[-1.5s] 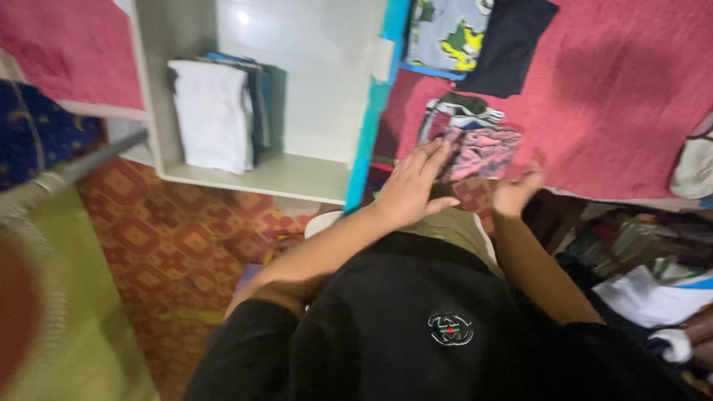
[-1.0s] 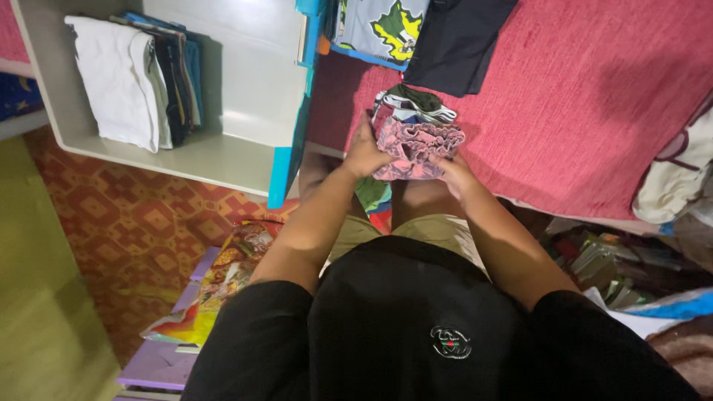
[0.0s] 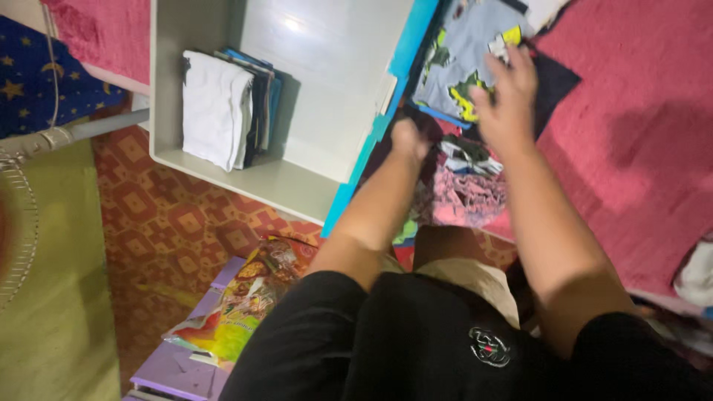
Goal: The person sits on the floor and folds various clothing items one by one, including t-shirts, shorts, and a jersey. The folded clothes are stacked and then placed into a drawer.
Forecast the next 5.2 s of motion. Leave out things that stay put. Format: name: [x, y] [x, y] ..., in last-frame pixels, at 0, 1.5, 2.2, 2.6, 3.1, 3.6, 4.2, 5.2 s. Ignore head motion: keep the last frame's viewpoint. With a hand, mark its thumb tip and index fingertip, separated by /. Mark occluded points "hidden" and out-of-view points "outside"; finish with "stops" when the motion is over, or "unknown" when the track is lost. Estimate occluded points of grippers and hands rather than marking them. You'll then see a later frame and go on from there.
stack of folded clothes with gray cartoon-print top: [468, 61] [313, 111] [334, 130] [326, 116] [322, 125] [313, 141] [295, 158] [300, 151]
left hand: [404, 101]/[413, 96] [254, 118]/[297, 116] [283, 106]/[298, 116] [296, 133]/[318, 122] [274, 121]/[301, 107] [283, 152]/[297, 143] [253, 177]/[270, 169] [341, 171]/[289, 138]
right hand: [475, 90]/[492, 55] [299, 133]/[301, 93] [322, 131]/[361, 108] [302, 115]/[318, 52] [292, 102]/[317, 93] [280, 131]/[294, 103] [281, 153]/[289, 121] [511, 187]/[534, 151]

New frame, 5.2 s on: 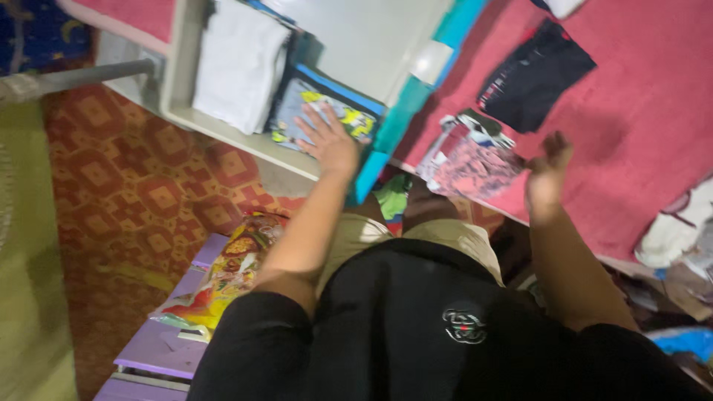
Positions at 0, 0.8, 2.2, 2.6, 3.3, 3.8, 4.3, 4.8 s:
stack of folded shorts with pink patterned top: [470, 163] [479, 161] outside outside outside outside outside outside
left hand: [370, 140]/[320, 101] [456, 164]/[446, 141] outside outside outside outside outside outside
right hand: [533, 161]/[556, 129] [489, 168]/[478, 160] [672, 9]/outside outside outside outside unknown

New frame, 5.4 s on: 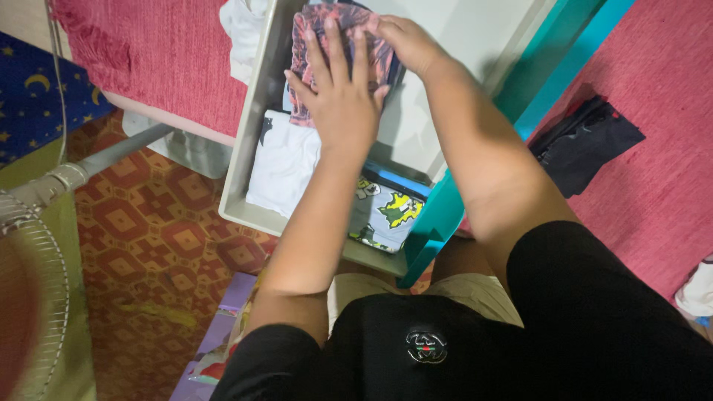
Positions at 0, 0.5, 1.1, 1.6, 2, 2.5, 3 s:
folded black shorts: [587, 145] [587, 145] [576, 144] [583, 147] [647, 162] [438, 112] [429, 123]
left hand: [387, 90]/[362, 29] [366, 81]/[351, 31] [432, 109]/[410, 68] [503, 168]/[495, 143] [505, 172]/[493, 137] [434, 119]/[413, 80] [398, 126]/[396, 96]
right hand: [372, 21]/[360, 26] [399, 28]/outside [576, 158]/[587, 159] [587, 163]/[590, 155] [636, 189]/[661, 152] [449, 142]/[480, 105] [420, 161]/[461, 135]

